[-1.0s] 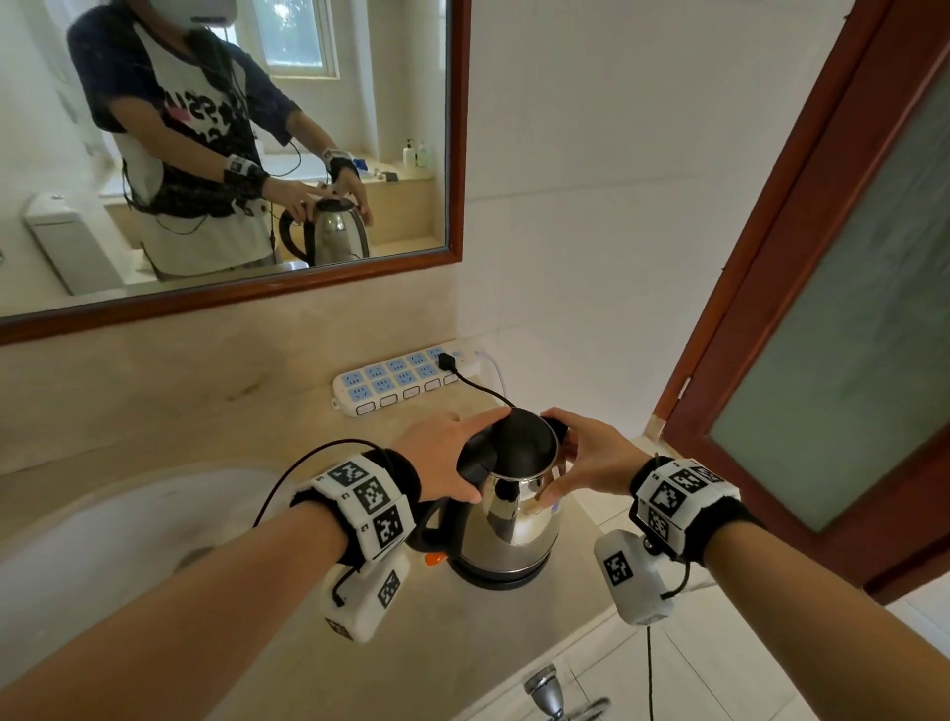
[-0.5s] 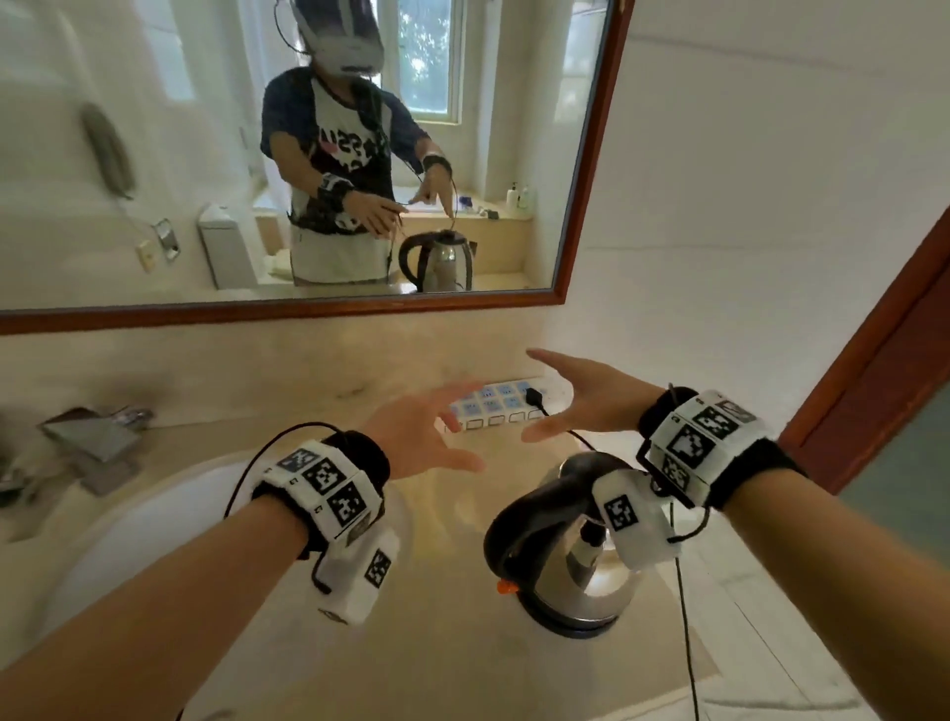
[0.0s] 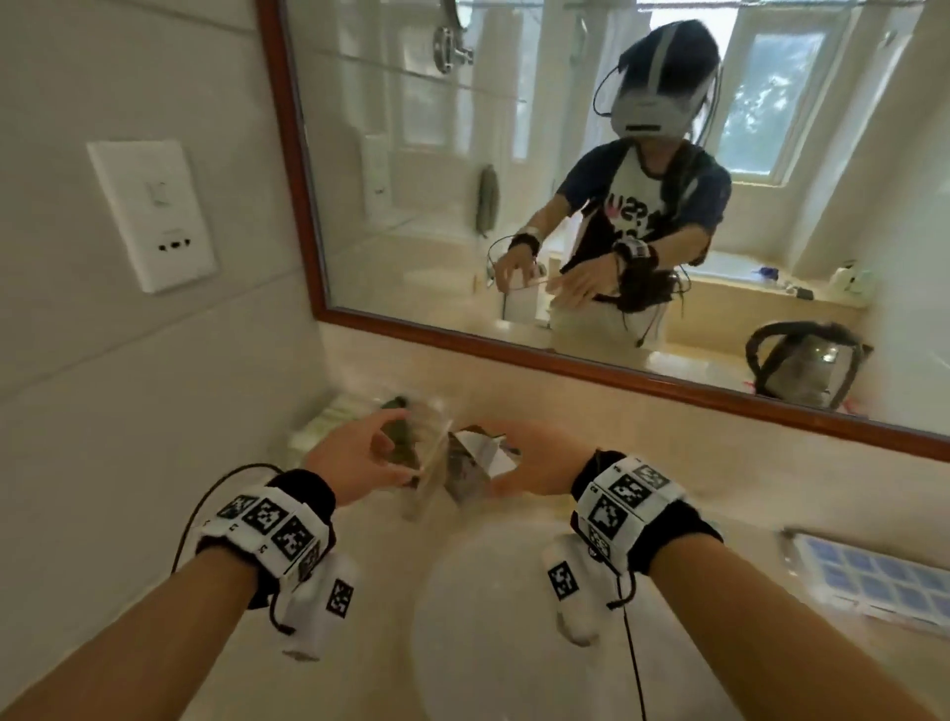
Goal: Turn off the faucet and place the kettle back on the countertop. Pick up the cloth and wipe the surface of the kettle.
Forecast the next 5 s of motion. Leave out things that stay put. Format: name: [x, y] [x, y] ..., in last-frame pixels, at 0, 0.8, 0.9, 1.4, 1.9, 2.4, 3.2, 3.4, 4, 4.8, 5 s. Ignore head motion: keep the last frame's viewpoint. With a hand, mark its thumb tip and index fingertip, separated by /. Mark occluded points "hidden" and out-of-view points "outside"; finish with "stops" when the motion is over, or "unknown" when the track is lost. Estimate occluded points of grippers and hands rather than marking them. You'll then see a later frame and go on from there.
olive green cloth: [398, 431] [398, 431] [383, 437] [460, 404] [926, 620] outside outside outside outside outside outside
left hand: [415, 476]/[412, 414] [360, 428]/[361, 389] [360, 431]/[362, 391] [430, 403]/[445, 370] [946, 650]/outside outside outside outside outside outside outside
right hand: [479, 491]/[480, 435] [374, 452]/[375, 433] [379, 442]/[380, 439] [443, 398]/[442, 389] [929, 642]/[926, 594] outside outside outside outside outside outside

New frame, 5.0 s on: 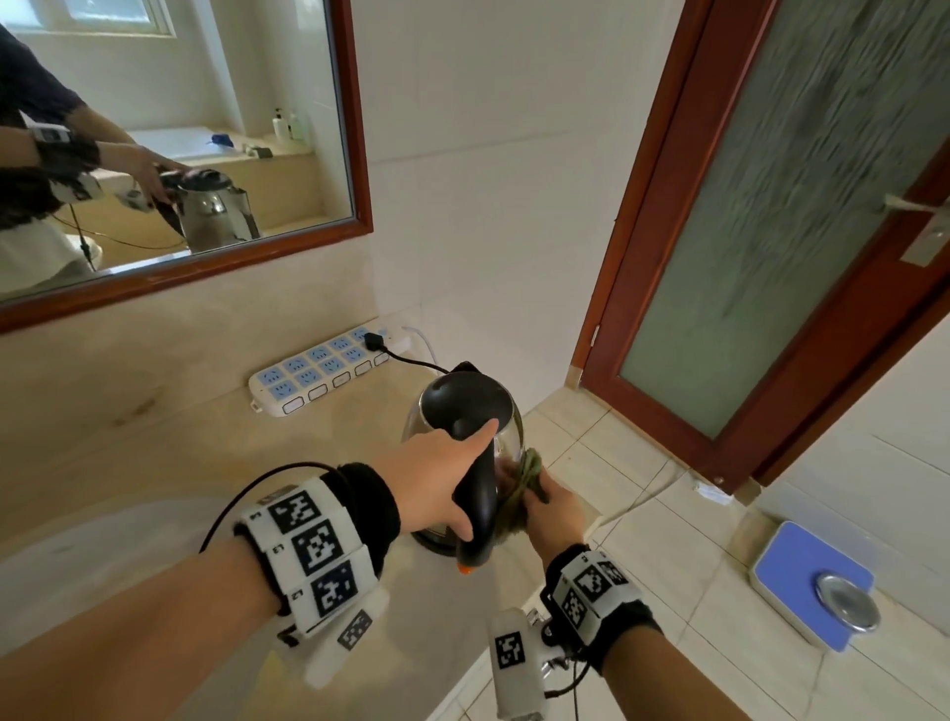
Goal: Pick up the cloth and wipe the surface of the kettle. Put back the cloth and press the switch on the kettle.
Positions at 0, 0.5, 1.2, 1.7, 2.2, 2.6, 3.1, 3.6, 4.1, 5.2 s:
olive green cloth: [520, 488] [558, 434] [526, 392] [433, 447] [394, 501] [382, 505] [31, 476] outside outside hidden
left hand: [479, 527]/[499, 407] [505, 438]/[519, 376] [461, 446]/[500, 376] [395, 392]/[449, 372] [388, 406]/[442, 370] [359, 432]/[406, 385] [22, 510]/[27, 420] outside outside [424, 450]/[445, 383]
right hand: [530, 496]/[517, 466] [572, 438]/[562, 391] [542, 423]/[529, 374] [444, 477]/[422, 489] [407, 526]/[399, 541] [399, 530]/[398, 544] [68, 472]/[12, 445] outside outside [473, 575]/[465, 535]

